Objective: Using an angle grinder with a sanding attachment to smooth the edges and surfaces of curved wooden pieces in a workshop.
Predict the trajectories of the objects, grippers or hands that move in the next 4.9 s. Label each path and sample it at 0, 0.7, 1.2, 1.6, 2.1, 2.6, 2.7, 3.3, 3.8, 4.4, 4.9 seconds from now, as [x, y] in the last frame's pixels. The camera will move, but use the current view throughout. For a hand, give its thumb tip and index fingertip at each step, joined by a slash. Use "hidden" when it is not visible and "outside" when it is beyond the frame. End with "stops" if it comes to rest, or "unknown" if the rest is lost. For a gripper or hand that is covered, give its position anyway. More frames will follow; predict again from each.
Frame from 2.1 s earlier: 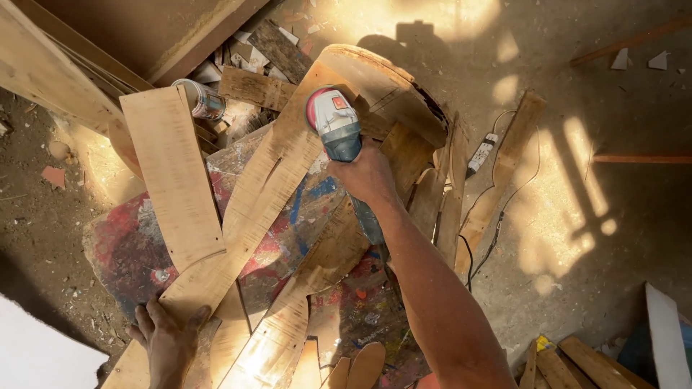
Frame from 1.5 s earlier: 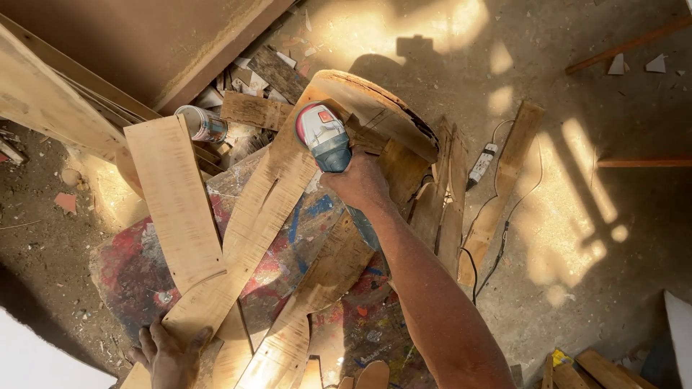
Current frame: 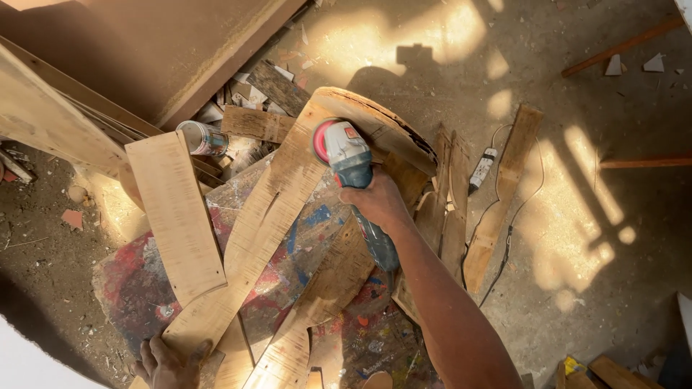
angle grinder with pink sanding disc: [353, 168] [283, 219] [285, 212] [293, 192] [295, 200] [301, 204] [284, 223] [323, 194] [321, 206] [345, 173] [305, 179]
right hand: [342, 192]/[348, 182] [283, 244]/[294, 216] [287, 237]/[295, 213] [294, 219]/[301, 199] [296, 230]/[307, 208] [302, 230]/[311, 218] [290, 248]/[301, 220] [320, 223]/[326, 211] [317, 237]/[327, 223] [339, 198]/[345, 193] [305, 211]/[308, 189]

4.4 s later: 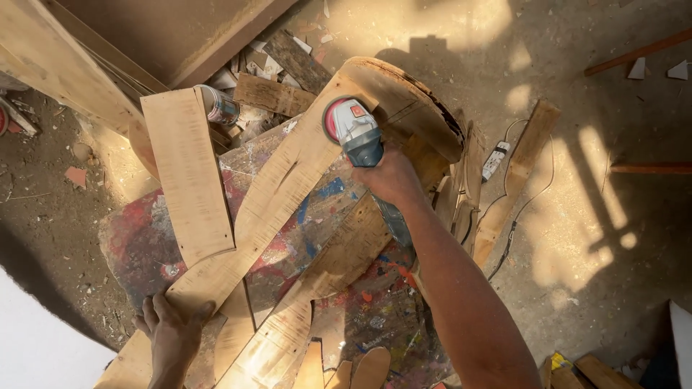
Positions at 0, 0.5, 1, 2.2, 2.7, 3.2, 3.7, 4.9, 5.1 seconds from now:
angle grinder with pink sanding disc: [362, 146] [320, 148] [342, 144] [327, 227] [322, 189] [301, 174] [347, 135] [358, 340] [333, 342]
left hand: [209, 303]/[165, 288] [209, 302]/[163, 290] [207, 308]/[165, 291] [209, 305]/[167, 293] [211, 303]/[167, 291] [213, 301]/[167, 291] [209, 307]/[168, 293] [212, 321]/[168, 288] [207, 323]/[169, 286]
right hand: [354, 170]/[359, 167] [318, 181]/[322, 159] [326, 177]/[341, 159] [316, 253]/[335, 218] [312, 226]/[335, 198] [295, 212]/[313, 188] [333, 167]/[352, 149] [347, 376]/[364, 331] [330, 371]/[346, 336]

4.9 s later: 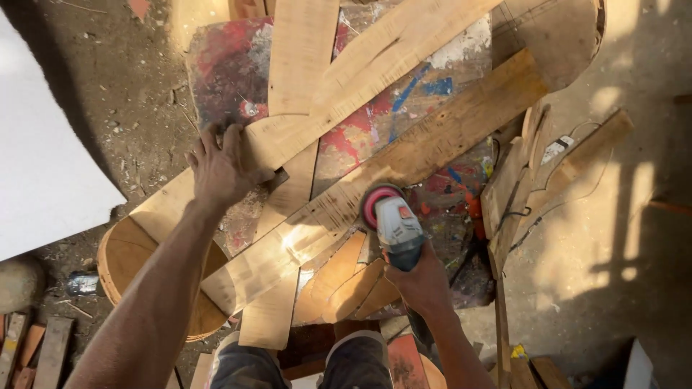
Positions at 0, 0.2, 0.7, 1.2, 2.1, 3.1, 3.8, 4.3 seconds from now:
angle grinder with pink sanding disc: [403, 245] [376, 240] [422, 178] [378, 209] [373, 209] [448, 193] [386, 216] [441, 167]
right hand: [386, 271]/[407, 242] [367, 264]/[388, 241] [407, 201]/[430, 182] [371, 237]/[391, 217] [367, 234]/[389, 218] [426, 216]/[449, 206] [376, 238]/[404, 222] [422, 184]/[445, 176]

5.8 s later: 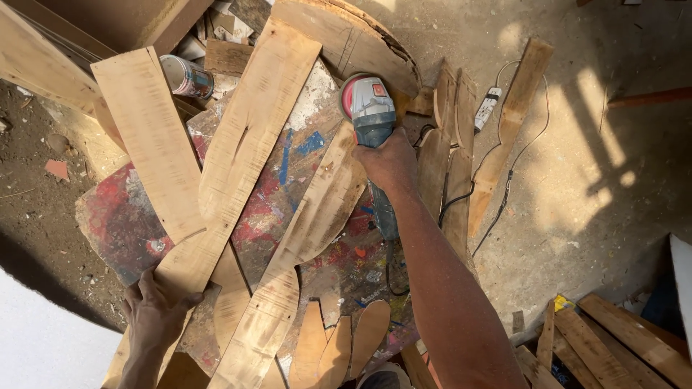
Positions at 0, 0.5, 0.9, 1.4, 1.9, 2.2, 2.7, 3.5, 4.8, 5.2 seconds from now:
angle grinder with pink sanding disc: [374, 125] [390, 146] [315, 259] [387, 150] [335, 245] [353, 229] [392, 155] [369, 238] [292, 316] [305, 330]
right hand: [356, 149]/[383, 131] [368, 172]/[391, 154] [314, 286]/[333, 264] [369, 179]/[384, 168] [325, 273]/[348, 250] [339, 261]/[363, 231] [374, 184]/[384, 169] [353, 263]/[377, 237] [298, 347]/[318, 305] [306, 355]/[324, 315]

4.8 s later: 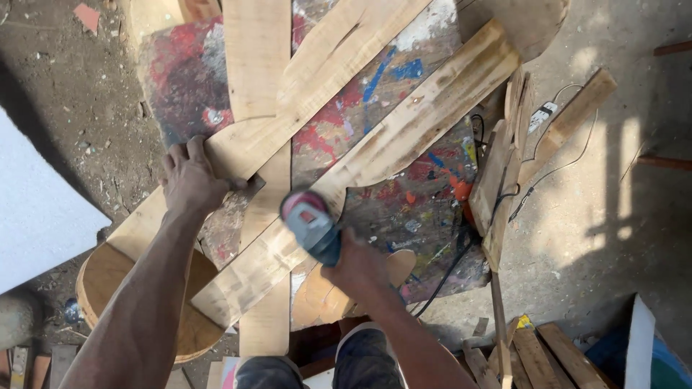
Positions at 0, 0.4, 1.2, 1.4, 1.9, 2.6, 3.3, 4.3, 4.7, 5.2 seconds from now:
angle grinder with pink sanding disc: [321, 239] [332, 255] [390, 208] [443, 175] [385, 253] [433, 300] [447, 284] [459, 291] [442, 281] [309, 186]
wooden slat frame with rounded ends: [277, 124] [281, 129] [279, 125] [280, 126] [279, 124] [274, 127] [193, 70] [297, 126] [290, 122] [259, 135]
left hand: [246, 186]/[205, 143] [248, 182]/[207, 141] [247, 184]/[204, 141] [244, 184]/[204, 140] [249, 235]/[211, 202] [285, 270]/[252, 227] [93, 172]/[57, 202] [207, 162]/[199, 187] [185, 158]/[173, 156] [258, 283]/[219, 262]
right hand: [321, 268]/[347, 237] [328, 277]/[352, 247] [378, 234]/[399, 215] [417, 197]/[433, 178] [368, 282]/[383, 261] [408, 322]/[426, 300] [425, 306]/[432, 288] [427, 318]/[435, 301] [413, 313]/[422, 295] [305, 218]/[319, 186]

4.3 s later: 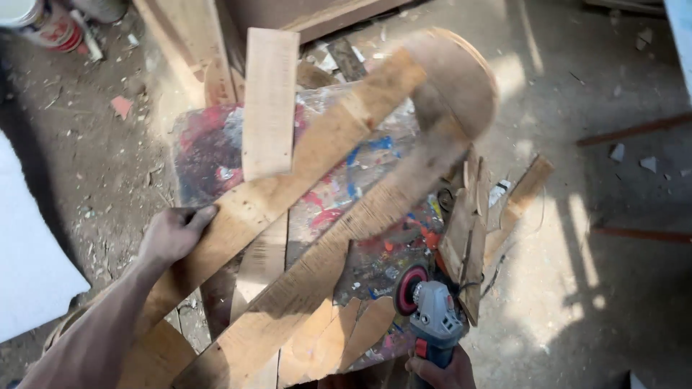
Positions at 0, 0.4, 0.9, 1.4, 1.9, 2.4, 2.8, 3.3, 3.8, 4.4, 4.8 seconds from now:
angle grinder with pink sanding disc: [436, 332] [419, 318] [298, 232] [210, 231] [148, 243] [197, 219] [199, 232] [171, 257] [271, 207] [283, 199] [265, 197]
wooden slat frame with rounded ends: [290, 184] [284, 182] [257, 190] [232, 192] [205, 202] [217, 194] [218, 198] [222, 196] [225, 191] [250, 181] [252, 182]
left hand: [212, 208]/[199, 232] [190, 207]/[179, 207] [241, 332]/[205, 309] [111, 337]/[76, 305] [105, 355]/[64, 313] [117, 356]/[76, 315] [115, 362]/[72, 322] [117, 355]/[72, 320] [110, 355]/[63, 322] [113, 352]/[75, 322] [117, 359]/[78, 327]
right hand: [408, 360]/[415, 346] [394, 352]/[402, 338] [293, 260]/[306, 233] [206, 261]/[228, 231] [144, 273]/[169, 242] [187, 252]/[211, 231] [183, 267]/[207, 246] [166, 290]/[191, 259] [256, 236]/[279, 216] [273, 225]/[290, 206] [254, 222]/[274, 200]

